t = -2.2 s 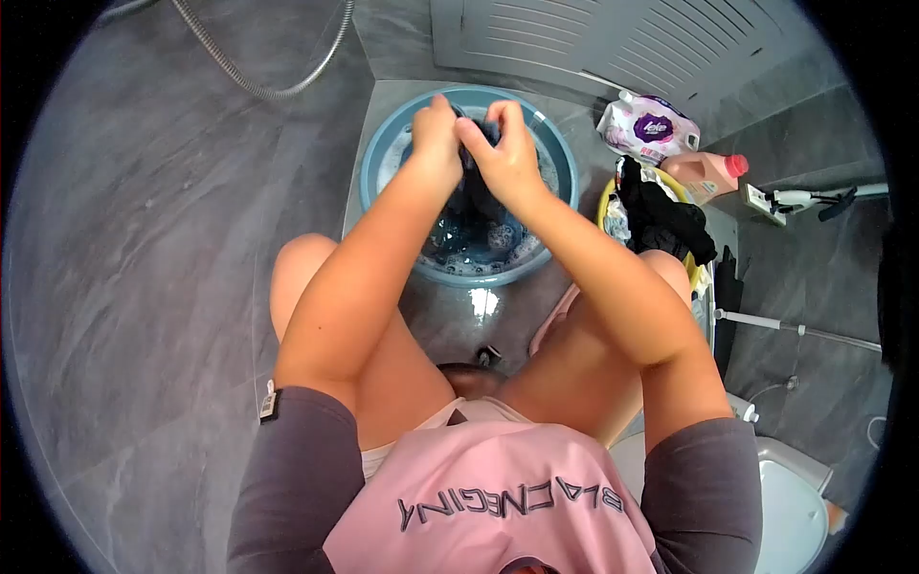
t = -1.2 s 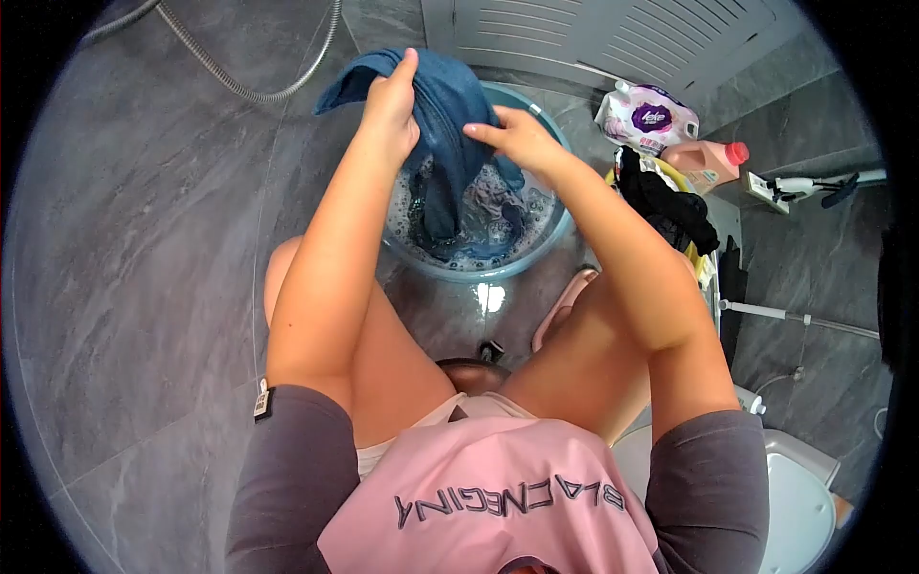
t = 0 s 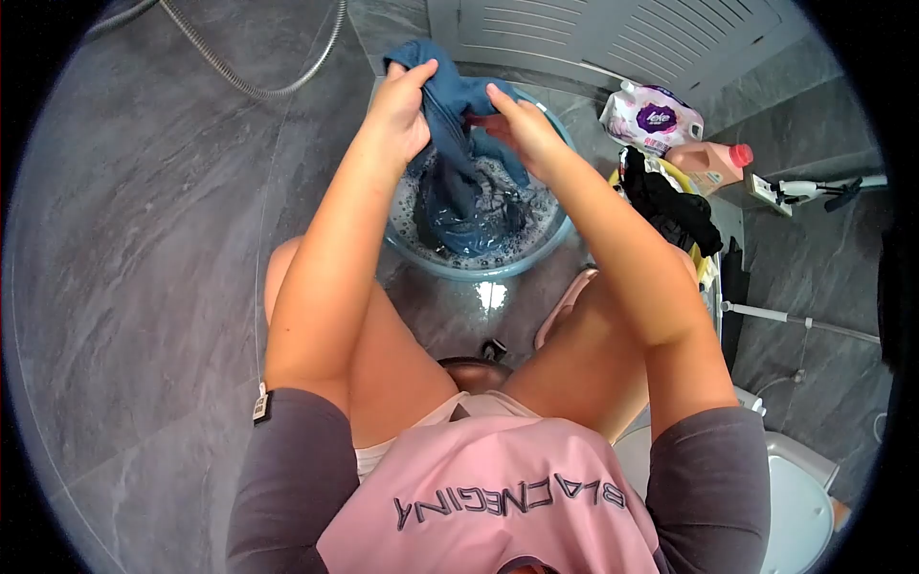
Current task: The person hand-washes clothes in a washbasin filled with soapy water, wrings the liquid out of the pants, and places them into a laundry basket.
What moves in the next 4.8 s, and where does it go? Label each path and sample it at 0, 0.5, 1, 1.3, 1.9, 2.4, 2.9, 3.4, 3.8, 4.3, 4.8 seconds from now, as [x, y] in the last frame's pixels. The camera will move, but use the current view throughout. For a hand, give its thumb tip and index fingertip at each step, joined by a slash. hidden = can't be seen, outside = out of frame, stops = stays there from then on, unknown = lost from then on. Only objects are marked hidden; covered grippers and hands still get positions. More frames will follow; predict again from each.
blue pants: [457, 155] [491, 153] [495, 189] [470, 190] [499, 189] [505, 194] [443, 179] [498, 200] [448, 173] stops
left hand: [430, 62]/[430, 54] [461, 84]/[451, 95] [481, 101]/[503, 116] [445, 82]/[472, 97] [490, 118]/[500, 131] [496, 124]/[499, 140] [487, 114]/[481, 134] [484, 115]/[489, 136] [491, 130]/[505, 144] stops
right hand: [490, 84]/[472, 103] [546, 60]/[538, 70] [505, 85]/[507, 113] [472, 117]/[486, 134] [507, 104]/[520, 108] [509, 99]/[519, 102] [511, 103]/[522, 105] [514, 105]/[525, 108] [521, 102]/[530, 107] [515, 94]/[523, 100] [516, 96]/[521, 106]

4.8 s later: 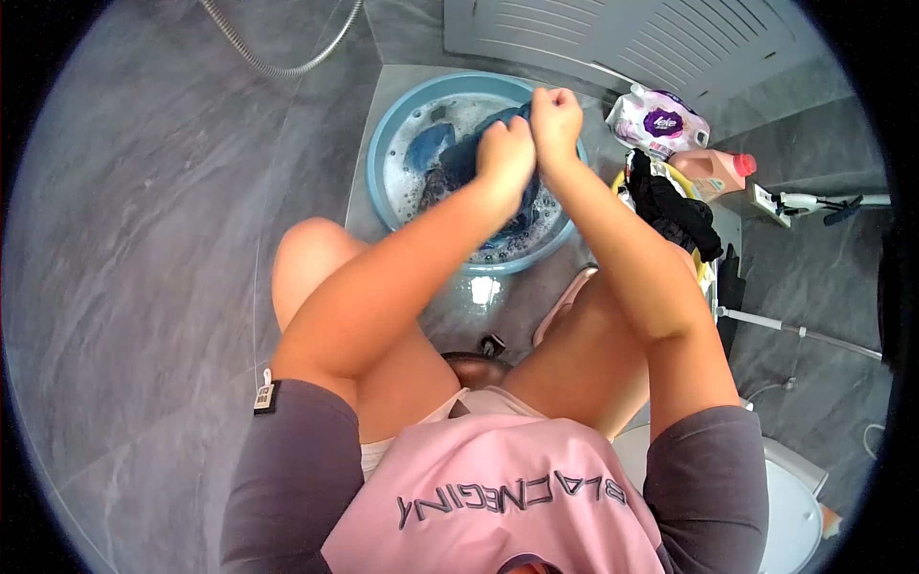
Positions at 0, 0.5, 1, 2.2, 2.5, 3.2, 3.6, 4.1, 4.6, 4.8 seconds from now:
blue pants: [464, 165] [511, 190] [515, 200] [498, 186] [474, 204] [519, 194] [514, 186] [474, 163] [519, 190] [469, 186]
left hand: [516, 117]/[520, 134] [502, 111]/[507, 123] [501, 121]/[503, 128] [476, 103]/[493, 110] [459, 111]/[482, 122] [508, 131]/[513, 138] [509, 113]/[510, 121] [530, 126]/[534, 138] [519, 115]/[529, 129] [456, 71]/[467, 91]
right hand: [539, 92]/[543, 102] [531, 102]/[533, 111] [528, 99]/[531, 109] [511, 106]/[519, 116] [478, 129]/[493, 137] [522, 94]/[528, 108] [529, 88]/[533, 104] [549, 89]/[547, 108] [540, 87]/[539, 107] [469, 120]/[483, 135]

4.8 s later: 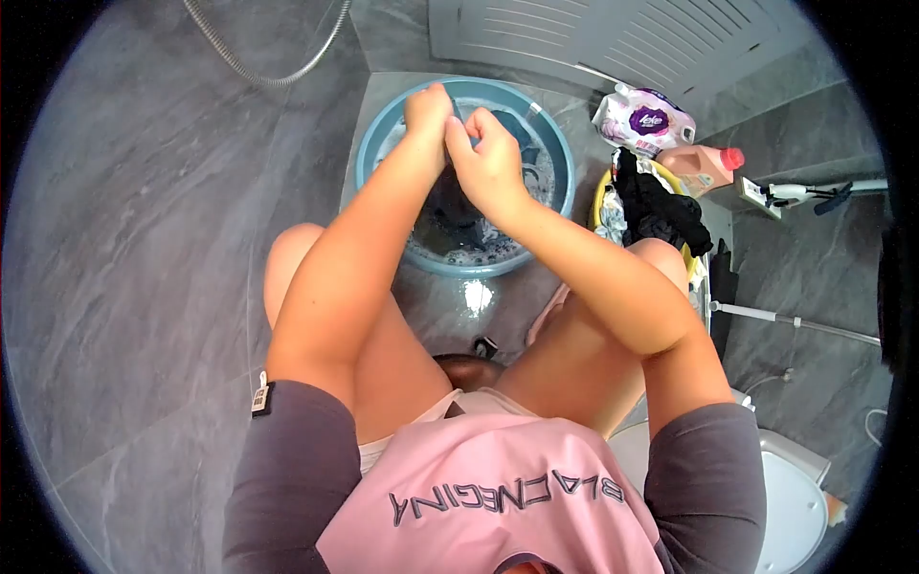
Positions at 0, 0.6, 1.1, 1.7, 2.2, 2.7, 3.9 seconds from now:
blue pants: [454, 189] [477, 188] [496, 159] [470, 139] [487, 121] [486, 126] [471, 148]
left hand: [438, 78]/[450, 97] [472, 101]/[483, 108] [507, 134]/[489, 127] [453, 50]/[458, 45] [440, 17]/[447, 10] [443, 30]/[466, 41] [440, 47]/[459, 60]
right hand: [450, 125]/[464, 139] [483, 99]/[492, 115] [573, 57]/[551, 62] [504, 86]/[490, 96] [524, 60]/[505, 63] [564, 44]/[532, 39] [507, 77]/[495, 76]

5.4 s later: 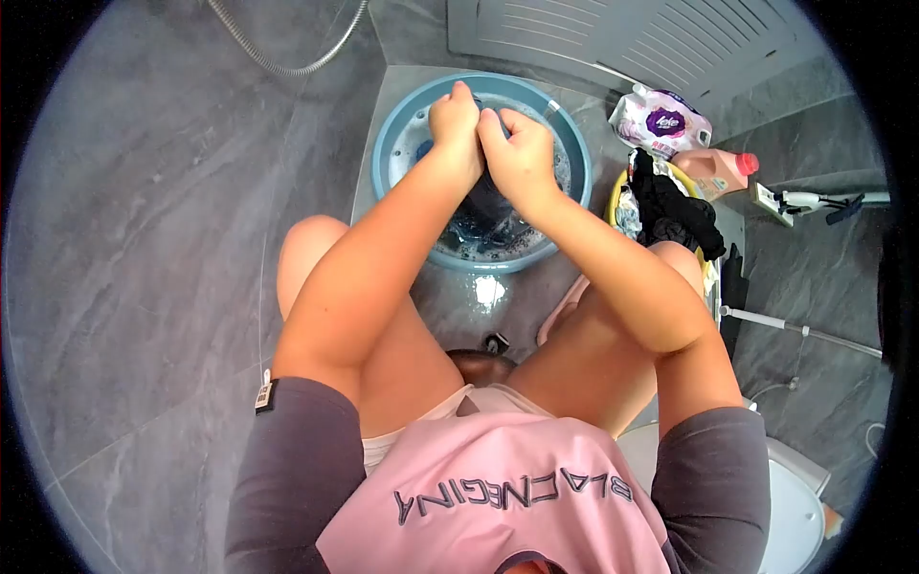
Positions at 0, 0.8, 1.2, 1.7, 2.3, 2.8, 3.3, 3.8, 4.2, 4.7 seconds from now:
blue pants: [484, 194] [493, 187] [514, 183] [500, 185] [497, 181] [515, 182] [526, 181] [505, 191] [516, 184] [523, 147]
left hand: [458, 82]/[484, 92] [477, 87]/[494, 103] [513, 94]/[522, 111] [480, 87]/[496, 98] [469, 90]/[486, 103] [502, 98]/[509, 111] [519, 115]/[532, 130] [491, 101]/[502, 113] [510, 111]/[518, 123] [555, 106]/[553, 98]
right hand: [487, 116]/[492, 136] [507, 99]/[507, 123] [539, 82]/[531, 107] [509, 107]/[510, 130] [507, 96]/[506, 118] [525, 78]/[521, 106] [543, 80]/[536, 106] [522, 92]/[517, 117] [530, 87]/[525, 109] [627, 32]/[599, 35]

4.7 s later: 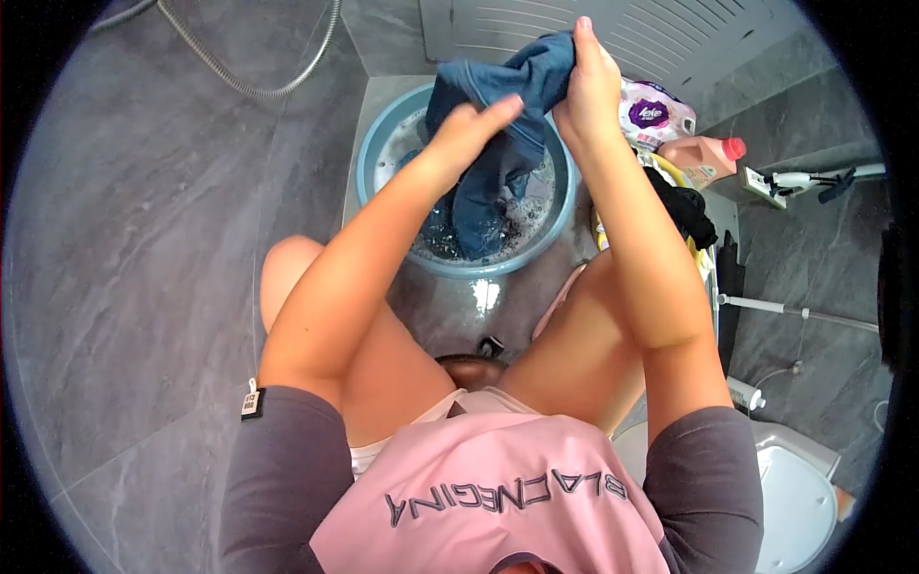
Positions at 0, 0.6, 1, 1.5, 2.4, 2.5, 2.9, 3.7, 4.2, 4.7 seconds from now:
blue pants: [492, 151] [478, 158] [495, 169] [452, 157] [450, 162] [464, 159] [495, 166] [462, 173] [431, 160] [459, 165]
left hand: [520, 107]/[521, 99] [484, 101]/[482, 96] [513, 114]/[500, 112] [481, 107]/[494, 128] [492, 116]/[494, 136] [515, 115]/[501, 129] [527, 149]/[524, 130] [478, 101]/[494, 99] [362, 58]/[419, 48] [481, 135]/[471, 117]
right hand: [586, 24]/[558, 31] [483, 124]/[486, 99] [521, 83]/[511, 98] [509, 81]/[503, 121] [527, 62]/[511, 96] [547, 61]/[523, 88] [583, 52]/[538, 47] [515, 116]/[516, 107] [478, 156]/[475, 143] [484, 116]/[483, 102]

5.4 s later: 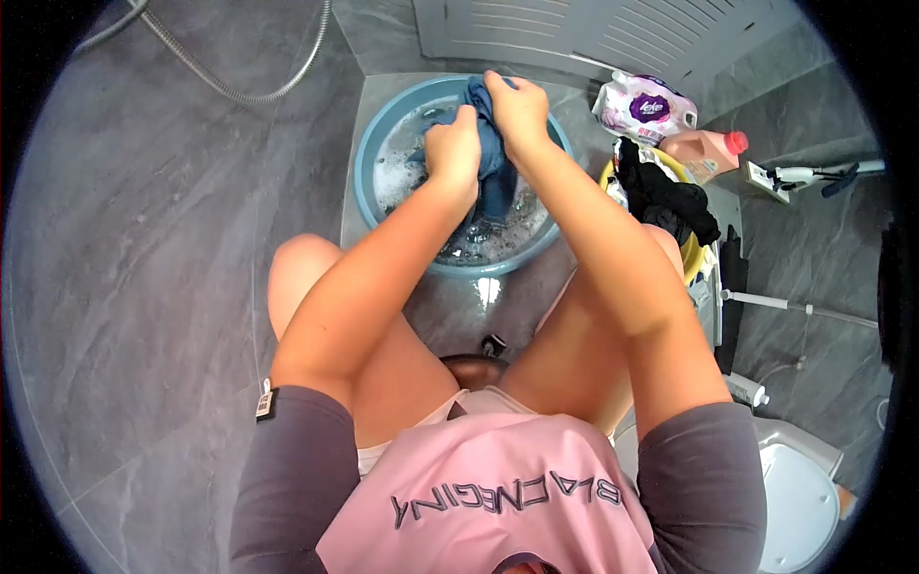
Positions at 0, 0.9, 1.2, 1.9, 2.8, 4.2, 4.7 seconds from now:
blue pants: [488, 165] [452, 185] [448, 190] [445, 160] [481, 151] [484, 195] [482, 197]
left hand: [467, 108]/[471, 122] [429, 88]/[441, 110] [424, 95]/[438, 118] [394, 69]/[418, 84] [489, 144]/[455, 109] [470, 101]/[483, 123] [464, 99]/[475, 117]
right hand: [489, 70]/[488, 87] [465, 122]/[466, 118] [462, 125]/[462, 120] [463, 94]/[489, 79] [516, 56]/[506, 49] [488, 88]/[488, 123] [488, 94]/[487, 122]

